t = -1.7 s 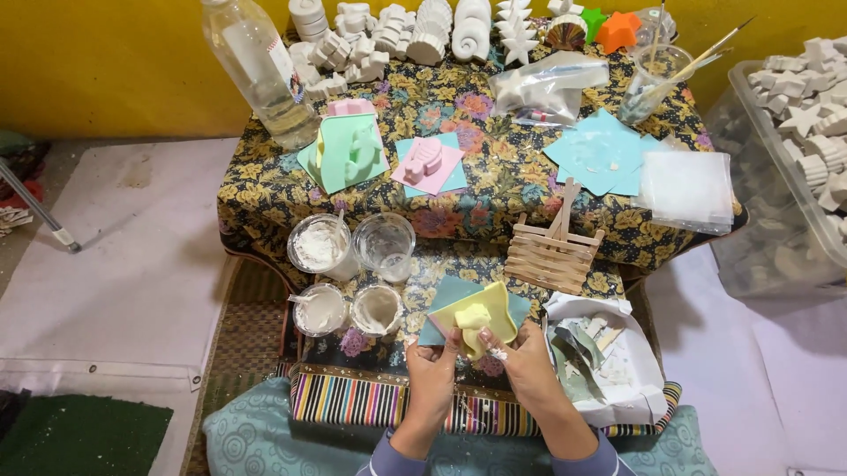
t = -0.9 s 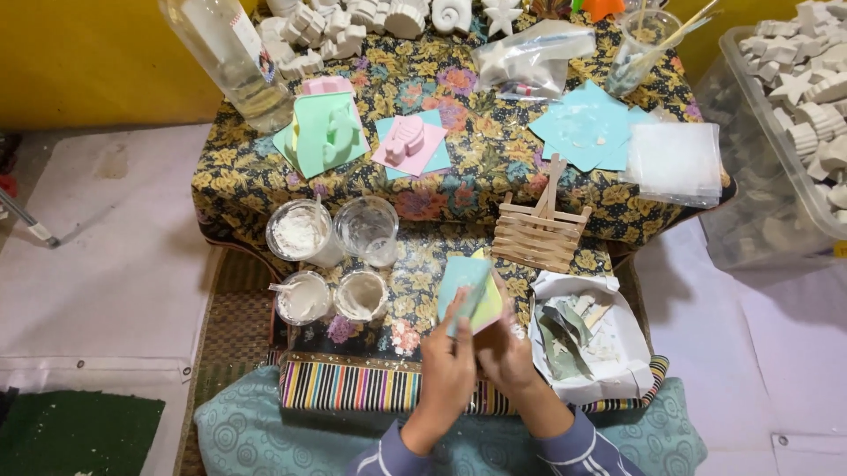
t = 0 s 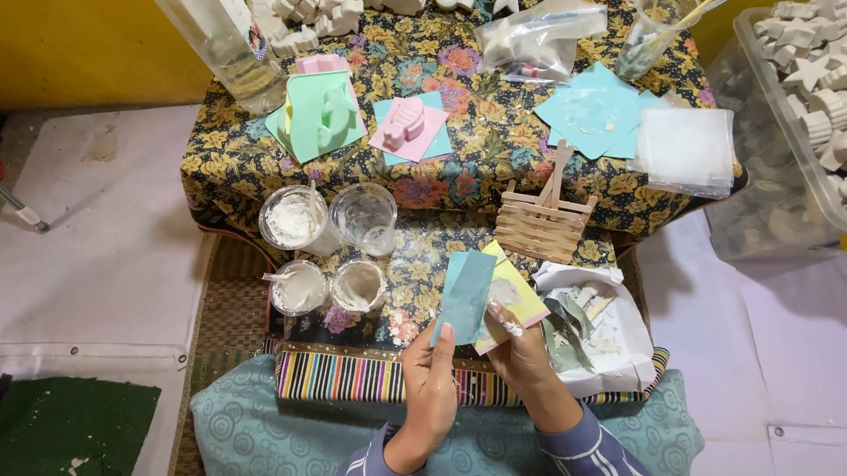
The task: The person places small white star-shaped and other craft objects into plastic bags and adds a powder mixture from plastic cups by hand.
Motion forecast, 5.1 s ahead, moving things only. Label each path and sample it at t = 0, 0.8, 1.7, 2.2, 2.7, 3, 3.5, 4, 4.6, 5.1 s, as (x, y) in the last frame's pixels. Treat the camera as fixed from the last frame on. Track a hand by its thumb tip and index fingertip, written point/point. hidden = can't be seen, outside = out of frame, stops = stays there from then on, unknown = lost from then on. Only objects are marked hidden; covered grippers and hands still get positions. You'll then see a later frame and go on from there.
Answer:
yellow silicone mold: (510, 296) hidden (490, 257) (417, 69) (408, 74) (394, 72) (394, 56) (399, 65) stops
teal square sheets: (463, 297) (475, 289) (484, 256) (412, 71) (401, 73) (389, 72) (388, 57) (395, 65) stops
clear plastic cup with dried plaster residue: (359, 287) (359, 287) (359, 287) (359, 287) (359, 287) (359, 287) (359, 287) (370, 285) (440, 300) (443, 304)
left hand: (447, 329)/(474, 323) (519, 350)/(482, 285) (446, 335)/(449, 316) (434, 339)/(441, 329) (424, 341)/(432, 323) (392, 347)/(369, 332) (402, 339)/(354, 307) (403, 311)/(365, 276) (466, 304)/(454, 277) (466, 304)/(459, 287)
right hand: (494, 308)/(492, 286) (540, 295)/(486, 286) (504, 262)/(515, 238) (420, 54)/(446, 31) (417, 58)/(432, 32) (442, 94)/(405, 65) (407, 74)/(395, 56) (433, 325)/(435, 264) (424, 312)/(446, 272) (428, 316)/(442, 285)

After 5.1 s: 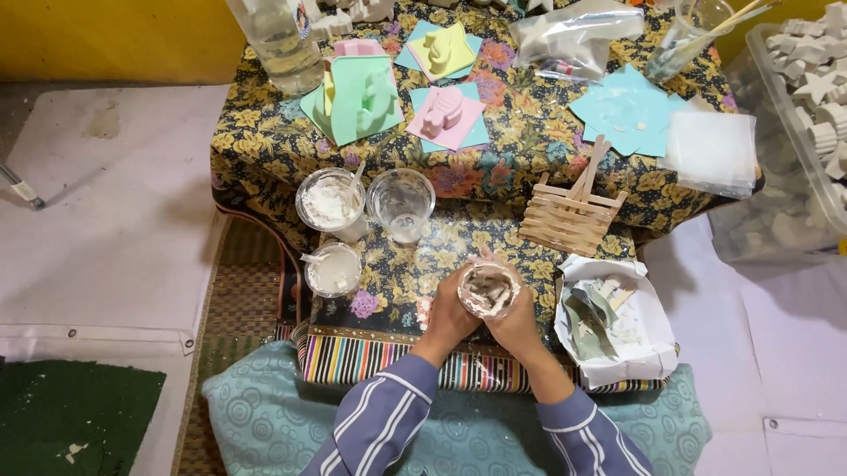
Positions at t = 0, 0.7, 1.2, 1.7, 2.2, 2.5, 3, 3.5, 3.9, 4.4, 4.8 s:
clear plastic cup with dried plaster residue: (487, 290) (499, 298) (511, 299) (474, 311) (492, 301) (498, 291) (510, 287) (497, 290) (662, 319) (685, 311) (680, 312)
left hand: (501, 291)/(493, 275) (507, 299)/(493, 285) (504, 291)/(494, 271) (497, 282)/(479, 291) (509, 303)/(486, 296) (479, 280)/(493, 292) (474, 312)/(484, 273) (529, 314)/(508, 276) (595, 357)/(568, 287) (597, 369)/(577, 299) (595, 366)/(576, 296)
right hand: (463, 303)/(477, 272) (470, 308)/(496, 269) (470, 304)/(509, 267) (452, 316)/(474, 281) (463, 321)/(480, 280) (460, 308)/(482, 274) (485, 287)/(506, 263) (489, 320)/(505, 270) (673, 337)/(695, 308) (662, 318)/(710, 281) (651, 319)/(708, 291)

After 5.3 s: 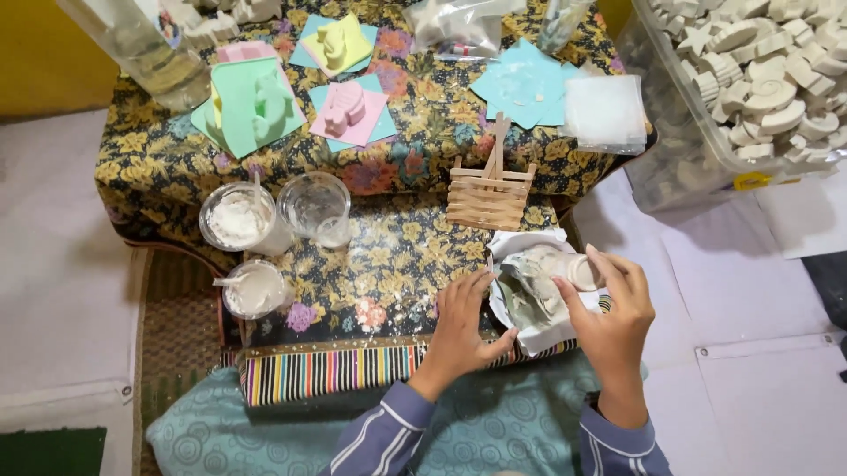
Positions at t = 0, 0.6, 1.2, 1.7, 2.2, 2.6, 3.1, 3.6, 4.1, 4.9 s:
clear plastic cup with dried plaster residue: (561, 272) (456, 279) (406, 315) (407, 315) (414, 318) (382, 268) (392, 278) (392, 271) (410, 266) (429, 267)
left hand: (520, 333)/(495, 273) (451, 279)/(445, 251) (427, 313)/(409, 280) (421, 315)/(406, 268) (431, 308)/(412, 270) (415, 294)/(405, 269) (392, 303)/(392, 272) (409, 296)/(402, 277) (415, 294)/(395, 251) (426, 297)/(401, 290)
right hand: (554, 277)/(590, 249) (487, 279)/(481, 264) (426, 263)/(402, 263) (446, 275)/(427, 273) (411, 264)/(393, 260) (406, 266)/(388, 260) (385, 292)/(388, 262) (382, 289)/(387, 257) (406, 297)/(409, 269) (401, 309)/(413, 280)

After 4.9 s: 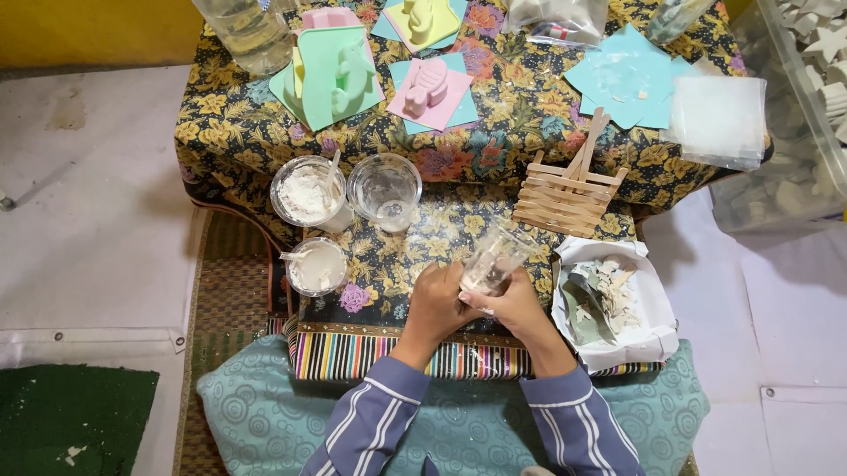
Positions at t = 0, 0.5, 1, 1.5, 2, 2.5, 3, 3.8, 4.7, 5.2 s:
clear plastic cup with dried plaster residue: (495, 262) (493, 260) (474, 284) (465, 308) (440, 274) (447, 278) (437, 274) (496, 310) (505, 325) (456, 292)
left hand: (491, 294)/(464, 282) (490, 293)/(463, 281) (495, 293)/(479, 256) (494, 342)/(476, 246) (478, 289)/(443, 253) (478, 292)/(478, 262) (487, 287)/(464, 263) (514, 313)/(496, 276) (515, 308)/(503, 271) (499, 293)/(480, 263)
right hand: (460, 301)/(474, 272) (460, 295)/(471, 278) (468, 299)/(473, 262) (468, 308)/(479, 272) (469, 291)/(461, 268) (477, 291)/(463, 280) (476, 289)/(460, 262) (505, 309)/(482, 273) (519, 269)/(492, 267) (506, 280)/(488, 262)

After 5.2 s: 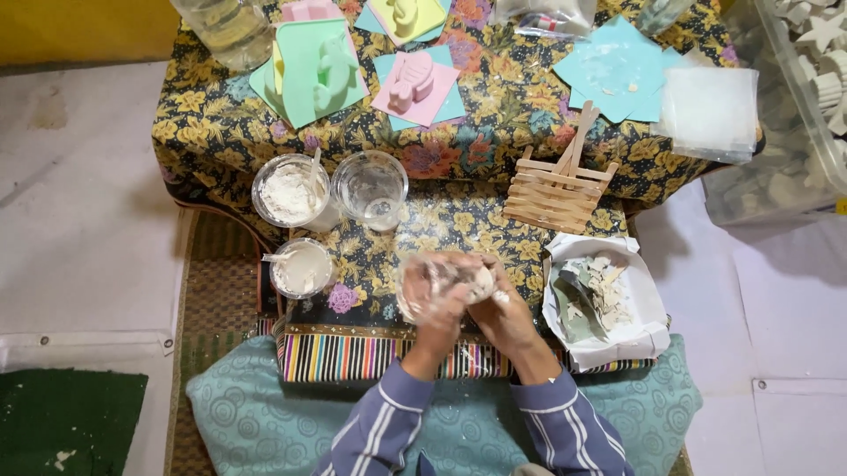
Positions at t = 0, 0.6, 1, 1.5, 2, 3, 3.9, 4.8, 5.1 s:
clear plastic cup with dried plaster residue: (443, 287) (515, 294) (652, 289) (640, 288) (605, 293) (591, 272) (424, 291) (521, 308) (520, 306)
left hand: (487, 288)/(467, 257) (566, 314)/(532, 255) (574, 355)/(543, 268) (589, 357)/(560, 261) (634, 323)/(623, 274) (623, 271)/(605, 248) (453, 302)/(440, 272) (541, 338)/(532, 300) (539, 339)/(529, 295)
right hand: (495, 273)/(477, 256) (561, 295)/(534, 273) (663, 296)/(688, 247) (631, 302)/(662, 257) (571, 312)/(606, 276) (577, 331)/(646, 245) (509, 279)/(501, 257) (633, 271)/(636, 265) (623, 273)/(617, 275)

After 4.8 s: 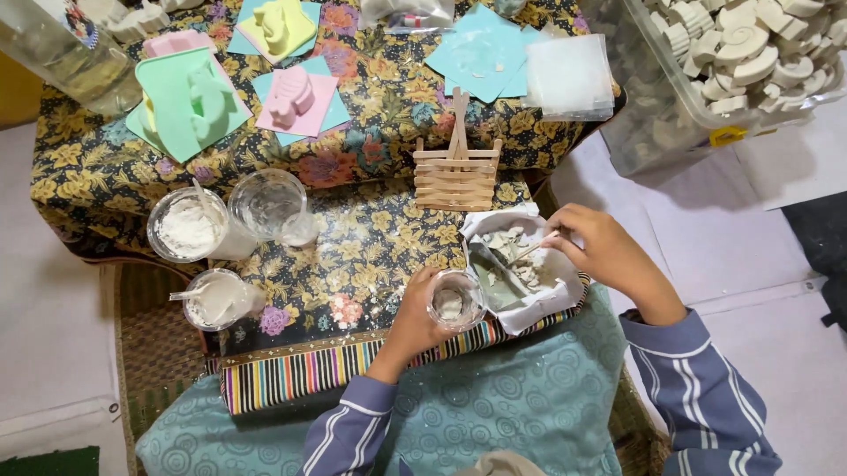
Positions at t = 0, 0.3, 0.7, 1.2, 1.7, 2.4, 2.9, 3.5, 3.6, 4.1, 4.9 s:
clear plastic cup with dried plaster residue: (454, 300) (451, 299) (419, 300) (411, 291) (411, 290) (417, 290) (406, 293) (405, 288) (402, 297) (408, 291) (416, 294)
flat wooden stick: (533, 247) (532, 249) (565, 267) hidden hidden hidden hidden hidden hidden hidden hidden
left hand: (476, 325)/(464, 290) (471, 327)/(460, 286) (442, 298)/(426, 274) (423, 287)/(409, 268) (419, 285)/(408, 266) (413, 284)/(408, 266) (418, 286)/(406, 273) (416, 280)/(402, 267) (419, 285)/(407, 274) (423, 290)/(407, 274) (421, 293)/(417, 267)
right hand: (548, 244)/(549, 238) (535, 248)/(530, 252) (553, 273)/(559, 261) (410, 275)/(420, 287) (417, 286)/(417, 288) (435, 289)/(435, 287) (420, 285)/(423, 296) (433, 280)/(428, 285) (429, 288)/(422, 291) (433, 285)/(426, 290) (437, 307)/(432, 305)

